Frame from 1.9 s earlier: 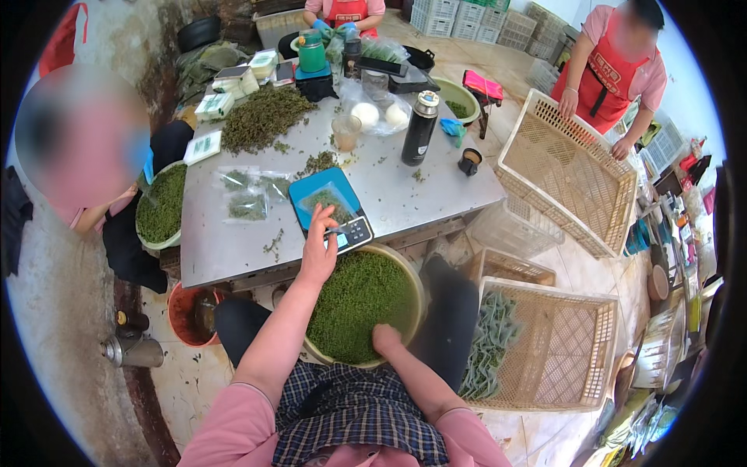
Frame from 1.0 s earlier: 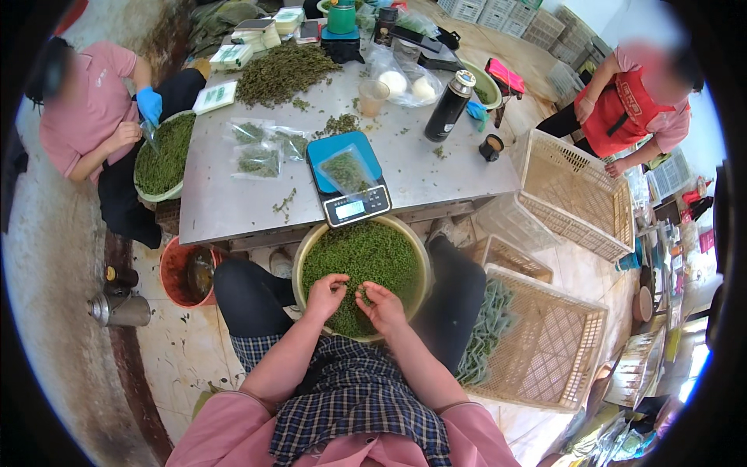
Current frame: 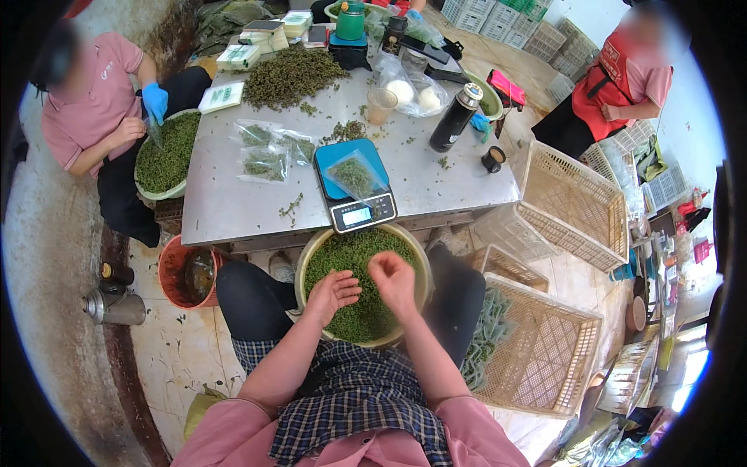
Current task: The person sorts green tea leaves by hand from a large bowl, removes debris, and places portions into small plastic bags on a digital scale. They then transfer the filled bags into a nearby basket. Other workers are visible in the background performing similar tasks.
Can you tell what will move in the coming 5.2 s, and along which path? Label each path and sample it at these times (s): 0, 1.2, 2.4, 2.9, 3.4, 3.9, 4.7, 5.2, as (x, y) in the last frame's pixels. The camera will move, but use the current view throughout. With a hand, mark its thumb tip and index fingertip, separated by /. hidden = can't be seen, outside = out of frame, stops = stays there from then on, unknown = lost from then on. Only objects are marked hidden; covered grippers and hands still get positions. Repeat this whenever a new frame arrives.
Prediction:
left hand: (336, 272)/(350, 273) (350, 288)/(354, 284) (357, 200)/(371, 186) (353, 261)/(360, 260) (346, 283)/(352, 280) (342, 284)/(347, 280) (345, 286)/(348, 282) (346, 282)/(348, 273)
right hand: (372, 263)/(373, 261) (380, 201)/(380, 194) (363, 224)/(361, 222) (364, 279)/(367, 274) (377, 228)/(379, 222) (374, 198)/(379, 197) (370, 191)/(374, 181) (373, 191)/(376, 183)

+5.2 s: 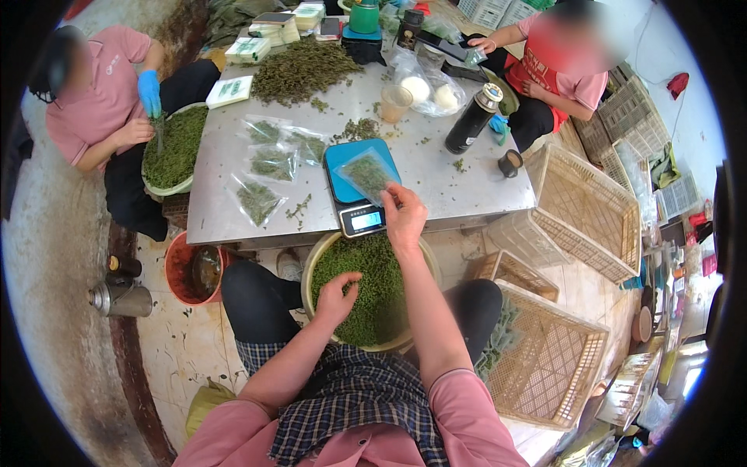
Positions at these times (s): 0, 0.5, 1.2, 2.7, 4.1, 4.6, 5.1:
small clear bag of tea leaves: (366, 176) (365, 167) (365, 170) (373, 168) (358, 205) (376, 296) (411, 318)
left hand: (354, 285)/(357, 276) (380, 196)/(389, 180) (385, 203)/(392, 192) (379, 213)/(388, 181) (349, 231)/(340, 206) (383, 305)/(379, 278) (415, 329)/(428, 302)
right hand: (386, 194)/(390, 186) (387, 194)/(387, 192) (387, 208)/(389, 210) (293, 303)/(284, 293) (378, 212)/(368, 206) (378, 314)/(380, 293) (437, 329)/(448, 311)

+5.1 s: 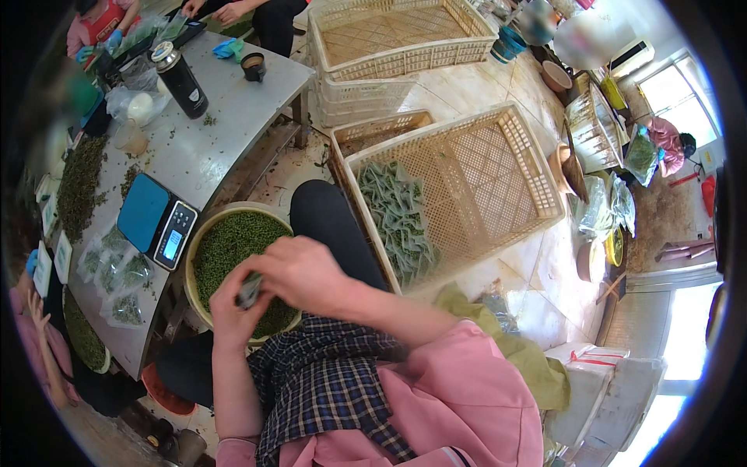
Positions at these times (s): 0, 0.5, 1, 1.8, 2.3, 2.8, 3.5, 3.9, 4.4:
small clear bag of tea leaves: (135, 273) (135, 273) (141, 270) (151, 218) stops
left hand: (268, 292)/(252, 262) (227, 277)/(225, 266) (124, 283)/(125, 287) (153, 278)/(145, 270) (164, 283)/(163, 283) (225, 304)/(223, 299) (224, 298)/(224, 294) (250, 292)/(249, 286) (243, 294)/(242, 287)
right hand: (269, 282)/(253, 262) (447, 236)/(453, 241) (409, 187)/(407, 179) (286, 310)/(293, 301) (294, 304)/(293, 297) (226, 252)/(222, 248) (291, 310)/(294, 300) (240, 273)/(242, 267) (203, 229)/(205, 225)

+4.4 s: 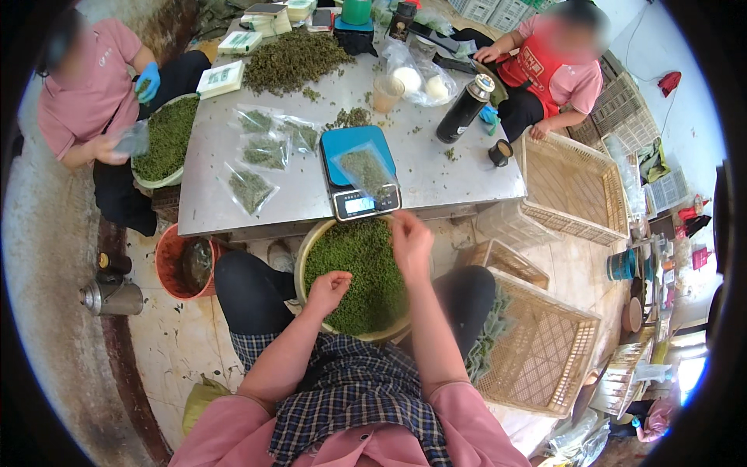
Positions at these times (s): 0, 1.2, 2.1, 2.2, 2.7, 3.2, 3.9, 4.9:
small clear bag of tea leaves: (363, 170) (368, 172) (367, 171) (367, 171) (365, 182) (338, 271) (442, 313) hidden
left hand: (346, 283)/(349, 278) (351, 281)/(356, 277) (349, 280)/(355, 275) (348, 279)/(354, 275) (349, 218)/(339, 191) (357, 280)/(350, 261) (436, 316)/(454, 292) (256, 170)/(246, 171)
right hand: (392, 223)/(393, 220) (395, 199)/(395, 192) (388, 247)/(388, 236) (389, 222)/(389, 210) (385, 196)/(379, 190) (359, 293)/(365, 279) (469, 327)/(478, 317) (515, 325)/(516, 323)

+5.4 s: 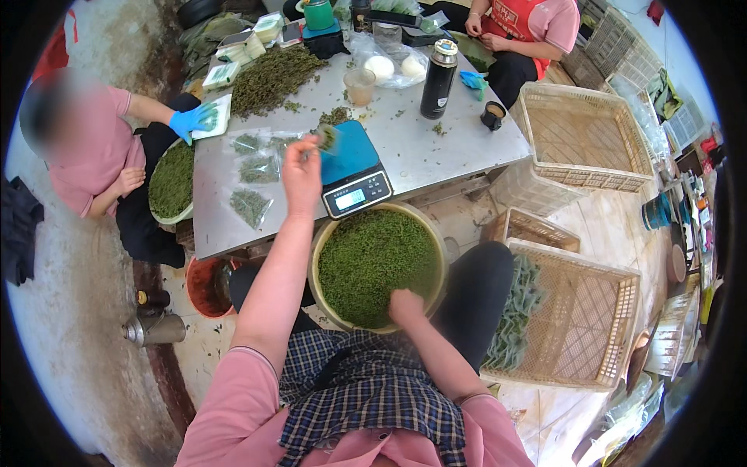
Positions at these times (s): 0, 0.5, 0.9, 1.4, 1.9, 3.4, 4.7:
small clear bag of tea leaves: (326, 139) (346, 163) (346, 163) (346, 163) (346, 164) (348, 163) (341, 160)
left hand: (315, 151)/(313, 149) (343, 235)/(344, 224) (369, 280)/(372, 276) (361, 276)/(362, 268) (357, 271)/(361, 264) (357, 268)/(358, 262) (331, 213)/(337, 195)
right hand: (392, 305)/(396, 302) (371, 319)/(385, 310) (369, 290)/(365, 284) (383, 262)/(385, 252) (371, 181)/(378, 178) (375, 184)/(376, 180) (395, 246)/(394, 235)

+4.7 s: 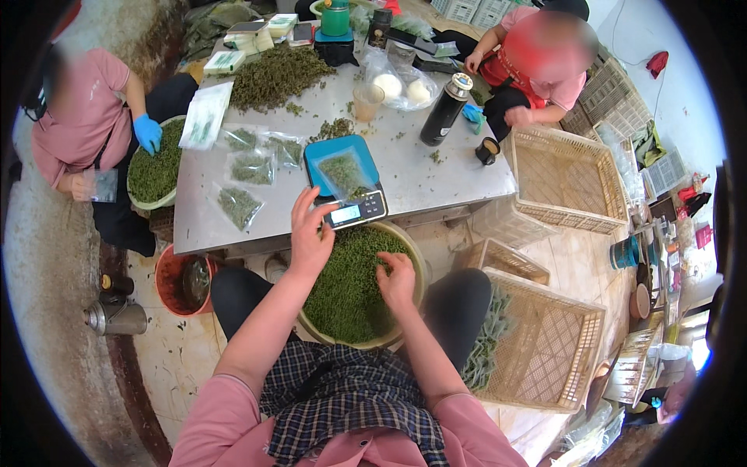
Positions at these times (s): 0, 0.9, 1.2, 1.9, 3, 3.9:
small clear bag of tea leaves: (343, 174) (334, 188) (340, 253) (427, 300) hidden hidden
small clear bag of tea leaves: (238, 207) (238, 207) (238, 207) (238, 207) (234, 206) (338, 170)
left hand: (324, 225)/(334, 208) (322, 223)/(314, 195) (349, 274)/(347, 251) (420, 303)/(431, 273) (209, 193)/(200, 189) (338, 197)/(344, 196)
right hand: (380, 265)/(380, 254) (348, 206)/(340, 201) (345, 280)/(355, 267) (450, 305)/(461, 284) (520, 310)/(521, 305) (354, 319)/(363, 317)

